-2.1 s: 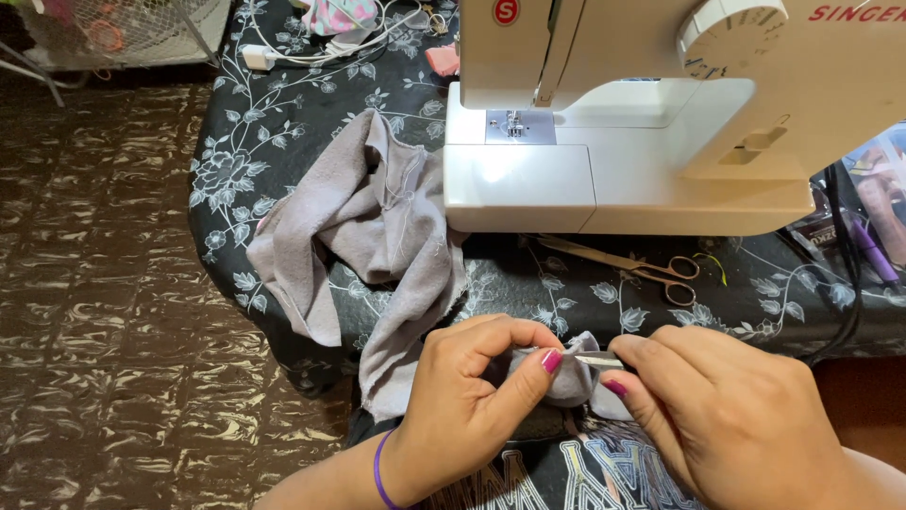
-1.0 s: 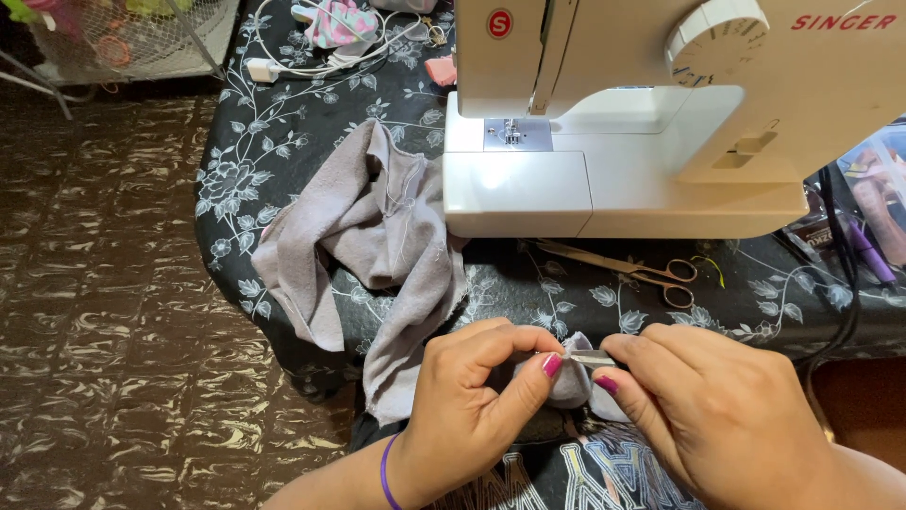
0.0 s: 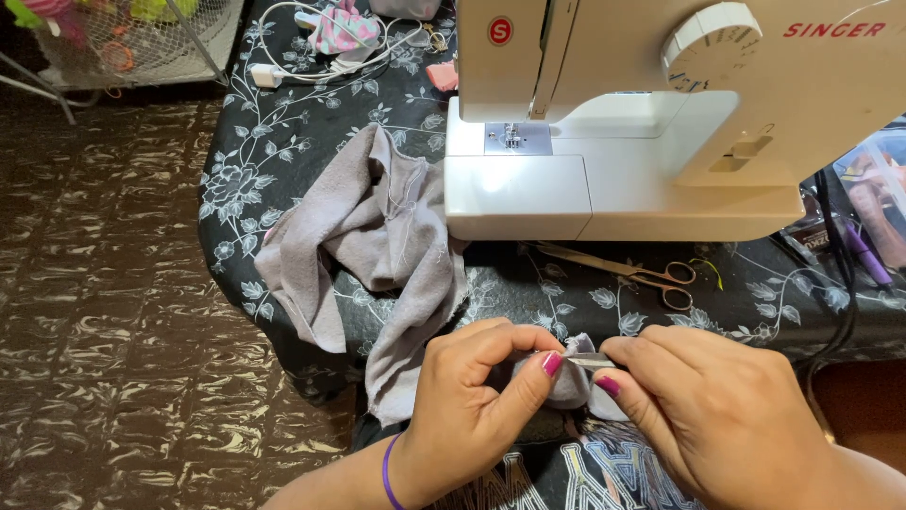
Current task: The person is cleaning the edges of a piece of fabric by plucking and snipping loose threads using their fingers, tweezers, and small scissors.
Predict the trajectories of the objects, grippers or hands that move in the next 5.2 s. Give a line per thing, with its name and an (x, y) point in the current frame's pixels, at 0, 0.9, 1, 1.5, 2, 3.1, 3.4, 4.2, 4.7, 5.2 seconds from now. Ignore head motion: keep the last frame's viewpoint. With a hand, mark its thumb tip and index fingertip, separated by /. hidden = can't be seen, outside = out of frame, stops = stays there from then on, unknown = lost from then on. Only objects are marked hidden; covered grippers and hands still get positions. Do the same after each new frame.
small metal thread snips: (597, 361) (606, 360) (634, 366) (597, 382) (608, 359) (591, 351) (580, 341) (573, 337) stops
left hand: (554, 357)/(557, 360) (554, 357)/(556, 360) (554, 357)/(557, 363) (565, 365)/(561, 357) (557, 370)/(558, 366) (538, 339)/(540, 339) stops
right hand: (610, 382)/(611, 353) (618, 381)/(616, 345) (596, 389)/(608, 332) (585, 370)/(577, 344) (585, 360)/(581, 343) (595, 373)/(585, 342) (580, 356)/(599, 355) (573, 348)/(593, 352) (572, 356)/(593, 356) (569, 351)/(597, 358)

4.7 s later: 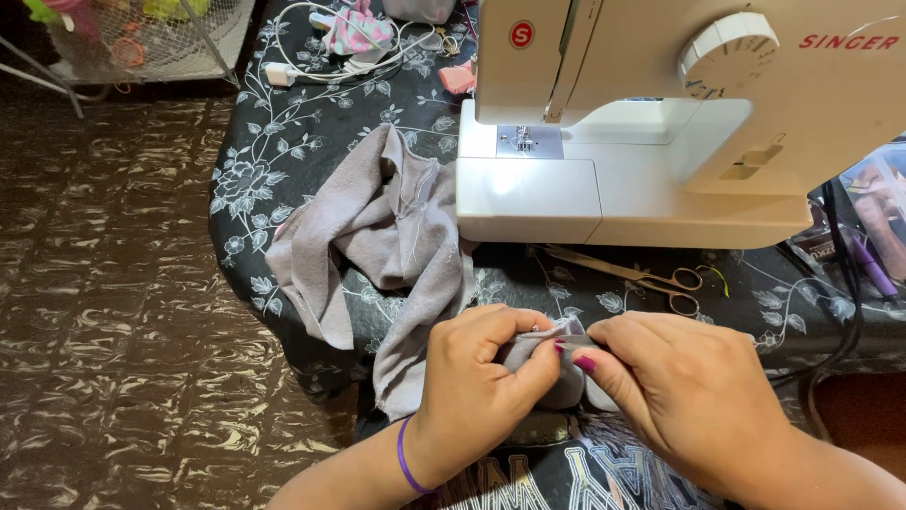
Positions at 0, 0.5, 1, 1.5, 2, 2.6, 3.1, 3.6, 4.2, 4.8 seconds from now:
small metal thread snips: (585, 341) (581, 338) (587, 328) (585, 329) (584, 329) (596, 323) (584, 333) stops
right hand: (582, 356)/(603, 357) (579, 351)/(606, 360) (587, 335)/(607, 346) (587, 342)/(614, 356) (586, 340)/(607, 352) (601, 331)/(610, 347) (588, 348)/(602, 354) stops

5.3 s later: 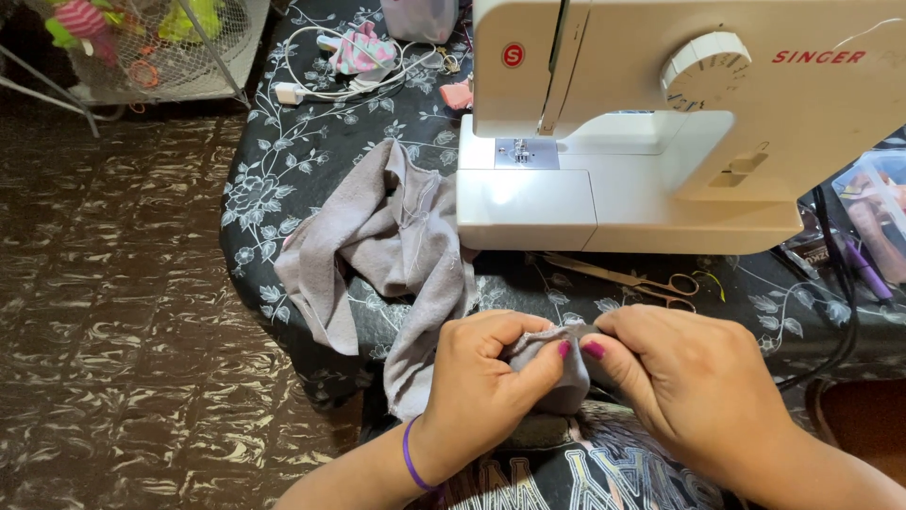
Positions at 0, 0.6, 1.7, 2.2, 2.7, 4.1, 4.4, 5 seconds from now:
small metal thread snips: (589, 333) (578, 337) (585, 373) (613, 334) (588, 353) (585, 345) (595, 320) (599, 358)
left hand: (558, 345)/(556, 341) (558, 344)/(554, 338) (560, 362)/(571, 353) (562, 351)/(567, 347) (551, 339)/(556, 335) (556, 343)/(555, 340) (560, 346)/(557, 341) (558, 352)/(562, 354)
right hand: (595, 345)/(605, 348) (585, 349)/(605, 360) (582, 353)/(564, 337) (585, 334)/(579, 340) (593, 366)/(608, 368) (587, 356)/(611, 372) (601, 342)/(603, 339) (586, 355)/(575, 335)

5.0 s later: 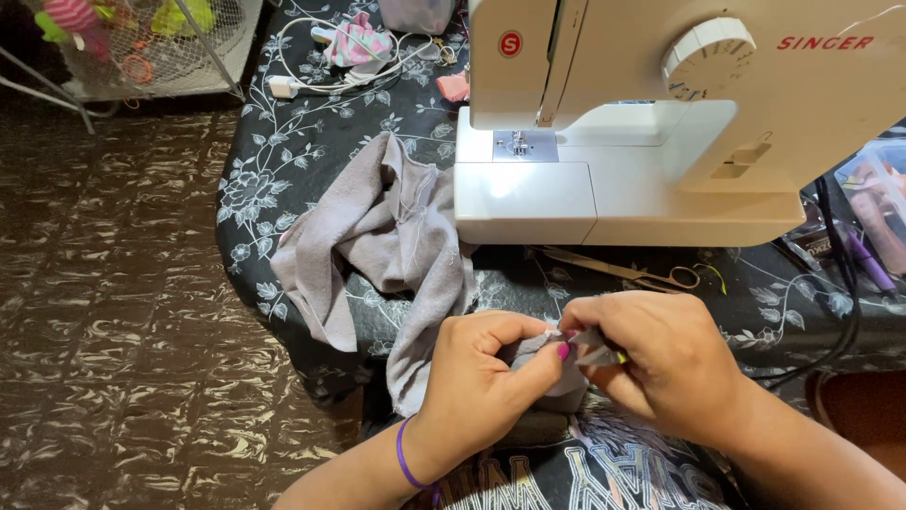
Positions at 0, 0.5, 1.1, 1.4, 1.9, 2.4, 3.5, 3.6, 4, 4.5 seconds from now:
small metal thread snips: (599, 353) (604, 345) (586, 339) (585, 340) (588, 338) (585, 333) (583, 336) (585, 335) (632, 349) (610, 358)
left hand: (558, 347)/(562, 349) (554, 339)/(555, 342) (560, 343)/(559, 348) (563, 344)/(562, 347) (563, 347)/(565, 346) (568, 347)/(568, 349) (569, 338)/(564, 341) (567, 339)/(561, 342) (570, 342)/(564, 347) (579, 353)/(567, 362)
right hand: (585, 351)/(574, 330) (618, 360)/(586, 346) (590, 353)/(602, 362) (591, 356)/(603, 367) (596, 351)/(606, 371) (593, 343)/(603, 364) (587, 347)/(624, 370) (590, 346)/(633, 371) (598, 365)/(597, 326) (598, 352)/(583, 335)

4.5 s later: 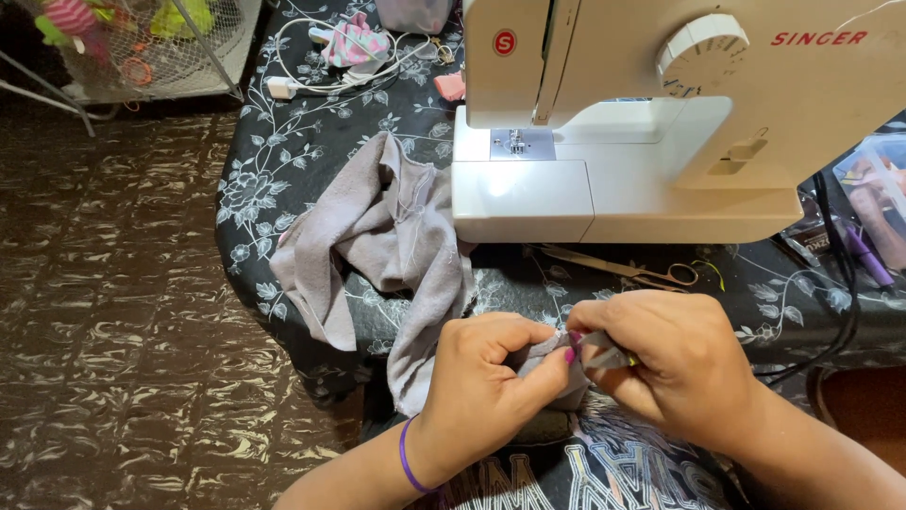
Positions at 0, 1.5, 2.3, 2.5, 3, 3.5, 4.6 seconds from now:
small metal thread snips: (606, 354) (580, 336) (583, 334) (582, 334) (581, 338) (580, 337) (596, 366)
left hand: (575, 349)/(563, 359) (559, 337)/(552, 335) (556, 338)/(557, 339) (555, 340)/(557, 341) (555, 342)/(551, 339) (553, 339)/(556, 343) (552, 349)/(553, 350)
right hand: (594, 348)/(579, 332) (590, 346)/(605, 360) (588, 346)/(615, 368) (588, 344)/(621, 370) (587, 353)/(621, 371) (585, 350)/(622, 372) (586, 358)/(572, 334)

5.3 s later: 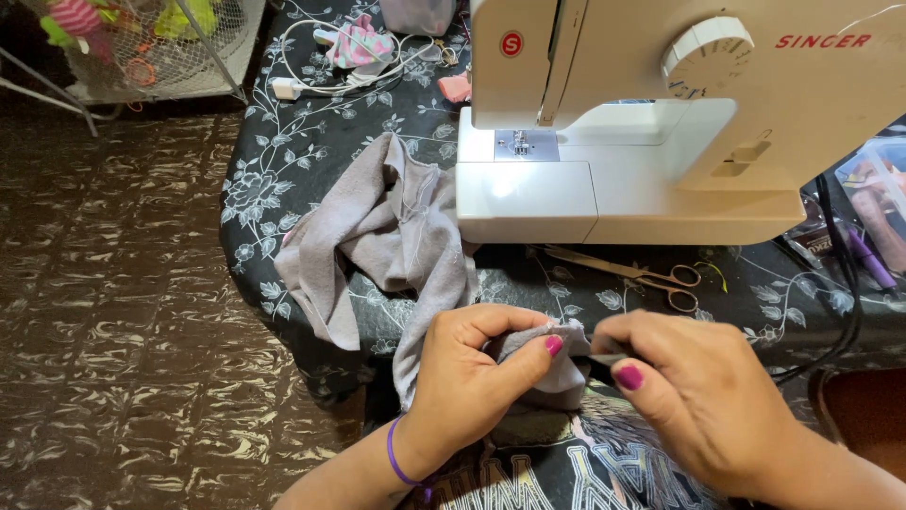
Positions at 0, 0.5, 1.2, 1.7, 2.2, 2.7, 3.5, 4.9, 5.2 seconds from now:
light gray fabric garment: (444, 283) (447, 282) (446, 284) (445, 283) (446, 270) (476, 276) (463, 276) (446, 226) (440, 233)
small metal thread snips: (612, 357) (584, 342) (633, 348) (603, 357) (637, 305) (631, 251) (608, 229) (592, 242) (617, 230)
left hand: (555, 340)/(556, 330) (557, 342)/(557, 341) (555, 345)/(557, 342) (556, 349)/(559, 347) (522, 325)/(531, 302) (463, 282)/(483, 255) (481, 243)/(484, 252) (545, 353)/(503, 255) (490, 276)/(485, 277)
right hand: (622, 367)/(601, 355) (594, 357)/(602, 359) (589, 360)/(587, 330) (583, 353)/(579, 337) (620, 314)/(608, 313) (617, 262)/(619, 283) (564, 218)/(554, 219) (548, 232)/(546, 234) (573, 232)/(572, 235)

